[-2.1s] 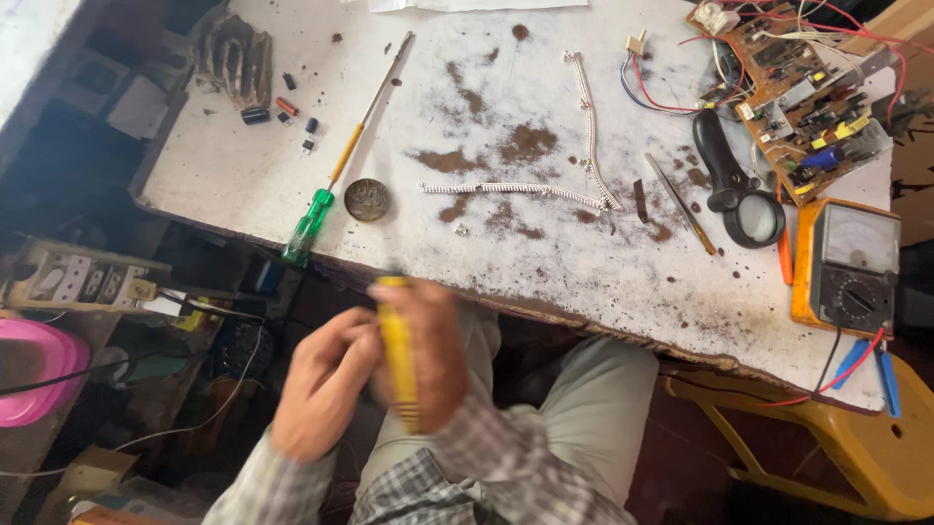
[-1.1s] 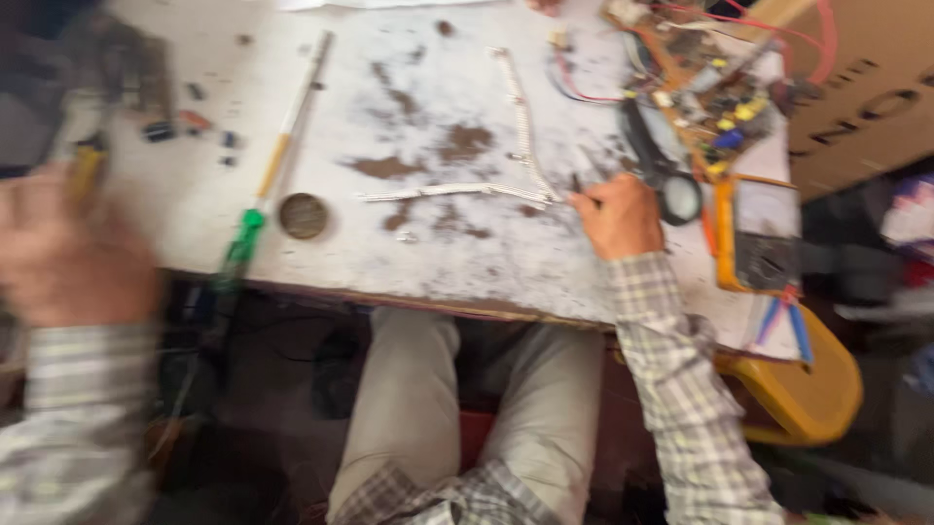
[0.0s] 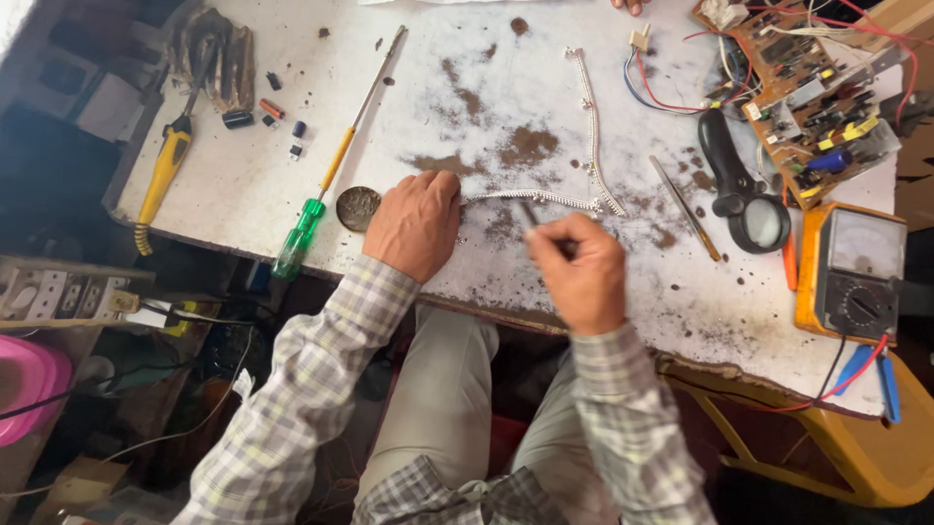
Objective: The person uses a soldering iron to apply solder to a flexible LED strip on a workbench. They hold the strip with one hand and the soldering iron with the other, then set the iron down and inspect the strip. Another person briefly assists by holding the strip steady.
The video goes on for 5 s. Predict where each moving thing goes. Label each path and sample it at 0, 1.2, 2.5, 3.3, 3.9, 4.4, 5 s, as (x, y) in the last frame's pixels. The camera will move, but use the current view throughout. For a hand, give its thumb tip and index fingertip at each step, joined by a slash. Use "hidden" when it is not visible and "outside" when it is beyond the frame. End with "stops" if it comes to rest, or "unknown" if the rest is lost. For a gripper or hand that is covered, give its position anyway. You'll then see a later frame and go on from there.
small dark flat blade: (530, 216) (466, 198) (469, 199) (464, 193) (462, 193) (464, 190) (461, 197)
silver chain strip: (522, 194) (512, 180) stops
left hand: (460, 201)/(450, 195) (449, 197)/(448, 194) (442, 192)/(442, 185) (441, 190)/(443, 185) (442, 191)/(443, 185) (443, 194)/(441, 188) (445, 202)/(447, 195)
right hand: (533, 236)/(539, 241) (472, 209)/(476, 205) (473, 207)/(479, 206) (473, 204)/(477, 203) (472, 205)/(474, 203) (473, 201)/(474, 202) (471, 208)/(475, 210)

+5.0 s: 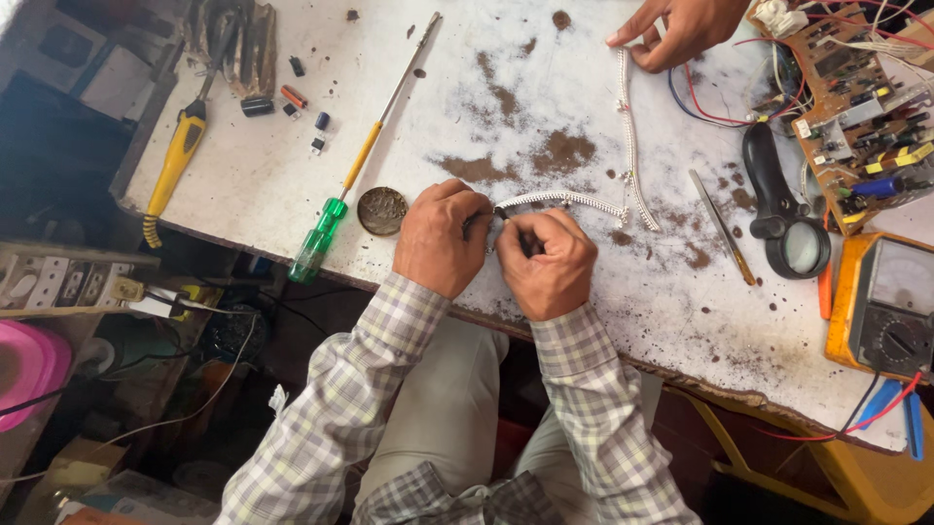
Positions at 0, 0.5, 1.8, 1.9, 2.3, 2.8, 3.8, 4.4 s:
small dark flat blade: (502, 214) (511, 213) (515, 212) (527, 207) (579, 256) (520, 268) (523, 269) (531, 270)
left hand: (482, 216)/(484, 209) (483, 217)/(486, 212) (487, 206)/(486, 199) (489, 208)/(487, 200) (485, 239)/(491, 224) (495, 264)/(492, 256) (498, 268)/(499, 255) (507, 267)/(504, 251)
right hand: (509, 224)/(513, 227) (512, 221)/(516, 224) (517, 221)/(520, 225) (533, 211)/(535, 216) (584, 264)/(587, 262) (526, 275)/(532, 268) (528, 279)/(532, 273) (535, 279)/(540, 278)

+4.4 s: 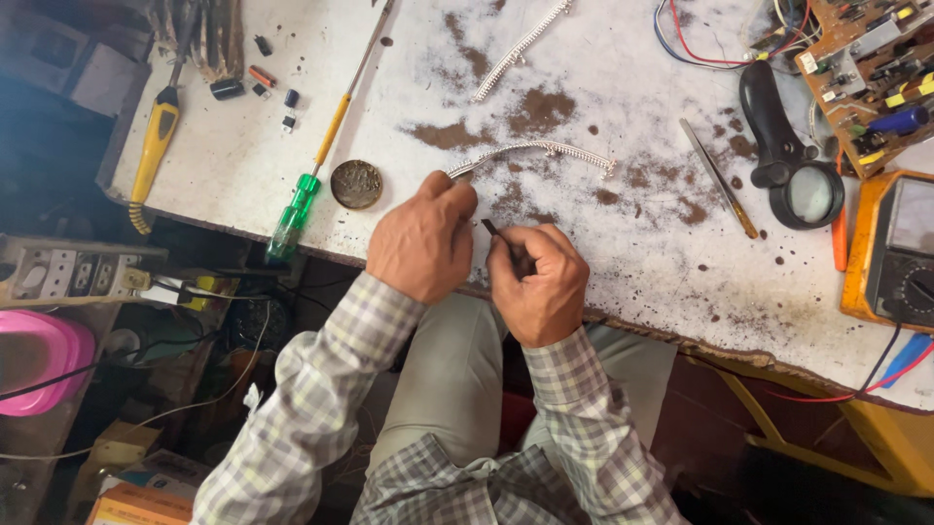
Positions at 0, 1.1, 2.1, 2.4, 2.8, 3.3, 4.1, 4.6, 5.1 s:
small dark flat blade: (492, 229) (562, 267) (551, 256) (541, 273) (539, 272) (542, 269) (514, 307) hidden hidden
tiny silver metal piece: hidden (526, 269) (526, 270) (526, 269) (529, 272) (496, 309) (485, 321) (494, 339) (486, 313)
left hand: (468, 227)/(463, 211) (515, 270)/(505, 254) (517, 268)/(505, 256) (520, 267)/(508, 256) (524, 268)/(505, 263) (489, 313)/(474, 308) (478, 323)/(464, 319) (485, 342)/(477, 330) (482, 320)/(481, 318)
right hand: (497, 238)/(502, 236) (566, 281)/(584, 236) (554, 262)/(558, 265) (547, 278)/(553, 285) (547, 275)/(555, 283) (550, 273)/(550, 274) (521, 310)/(508, 289) (500, 343)/(501, 337) (495, 314)/(492, 306)

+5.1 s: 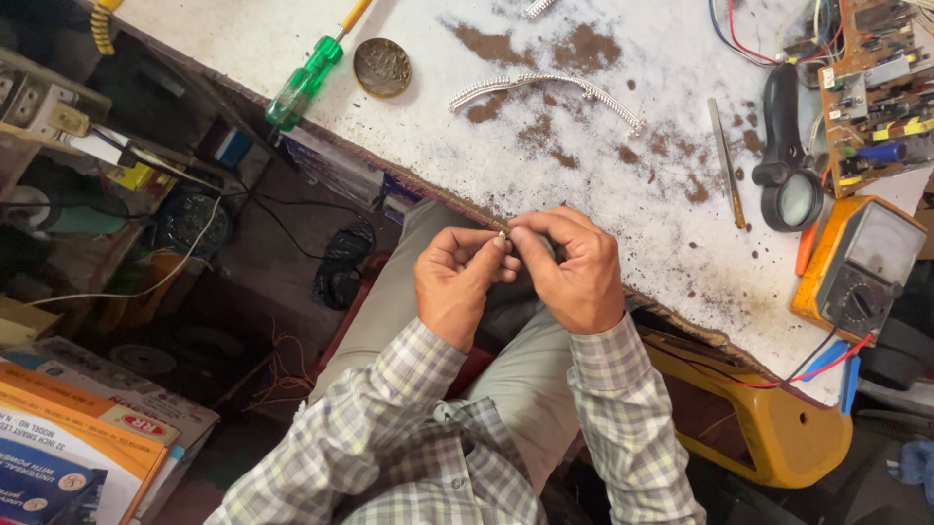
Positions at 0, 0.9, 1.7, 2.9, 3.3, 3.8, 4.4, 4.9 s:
small dark flat blade: hidden (507, 231) (505, 220) (505, 233) (563, 214) (512, 247) (501, 234) (518, 229)
right hand: (523, 231)/(521, 224) (514, 235)/(516, 225) (512, 227)/(516, 220) (511, 239)/(512, 231) (570, 217)/(566, 208) (523, 249)/(523, 242) (513, 237)/(511, 231) (528, 224)/(528, 221)

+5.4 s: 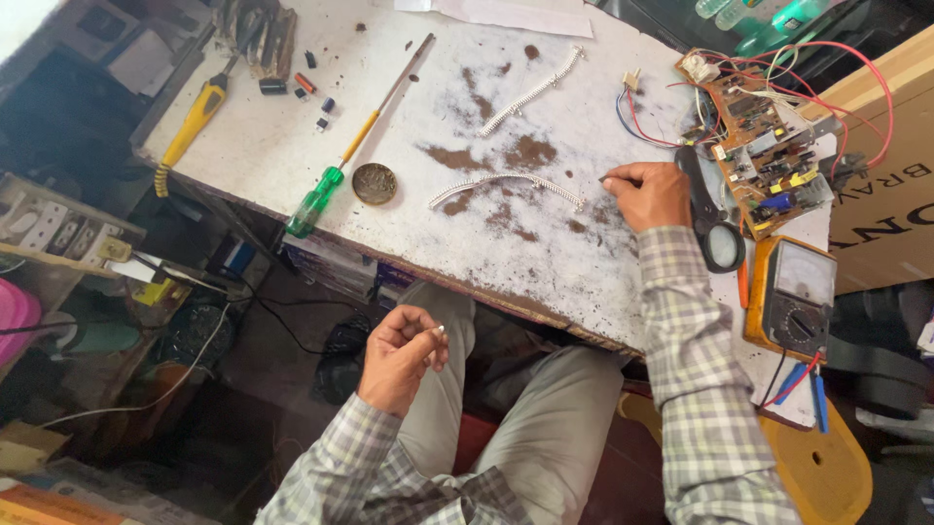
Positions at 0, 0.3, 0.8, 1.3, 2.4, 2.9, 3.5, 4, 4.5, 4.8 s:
silver chain strip: (506, 176) (506, 176) (512, 186) (505, 194) (512, 209) (515, 215) (516, 214) (521, 224) stops
tiny silver metal piece: (441, 330) (423, 293) hidden hidden hidden hidden (508, 217) (505, 249) (510, 269) (528, 277)
left hand: (434, 333)/(429, 326) (419, 297)/(413, 294) (459, 180)/(450, 174) (451, 176)/(439, 168) (460, 215)/(461, 201) (462, 184)/(463, 171) (502, 219)/(499, 215) (498, 258)/(498, 247) (504, 269)/(503, 265) (522, 281)/(522, 274)
right hand: (607, 182)/(610, 174) (522, 189)/(522, 159) (568, 190)/(557, 176) (509, 206)/(508, 182) (572, 226)/(572, 205) (582, 252)/(578, 236) (552, 247)/(554, 228) (514, 251)/(515, 245) (637, 245)/(636, 247) (693, 265)/(702, 265)

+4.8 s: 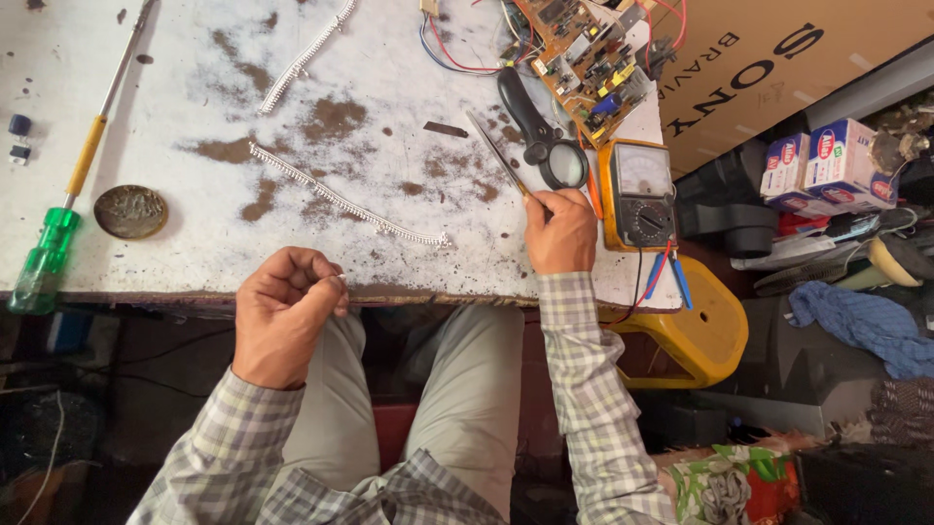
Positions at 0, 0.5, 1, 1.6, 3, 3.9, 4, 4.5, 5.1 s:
tiny silver metal piece: (340, 276) (341, 268) (302, 286) (66, 275) (200, 279) (207, 279) (208, 281) (206, 282) (168, 322)
small amber-handled screwdriver: (522, 190) (507, 237) (365, 318) (179, 233) (287, 306) (294, 302) (293, 303) (293, 309) (385, 177)
left hand: (334, 282)/(330, 275) (332, 278)/(330, 270) (294, 292)/(289, 286) (69, 282)/(47, 271) (193, 285)/(185, 280) (197, 287)/(191, 284) (197, 287)/(191, 284) (197, 288)/(189, 284) (158, 336)/(157, 325)
right hand: (527, 200)/(536, 197) (509, 261)/(506, 243) (358, 341)/(358, 324) (144, 261)/(130, 243) (273, 338)/(264, 318) (275, 336)/(261, 324) (275, 337)/(261, 329) (273, 344)/(255, 336) (378, 192)/(377, 187)

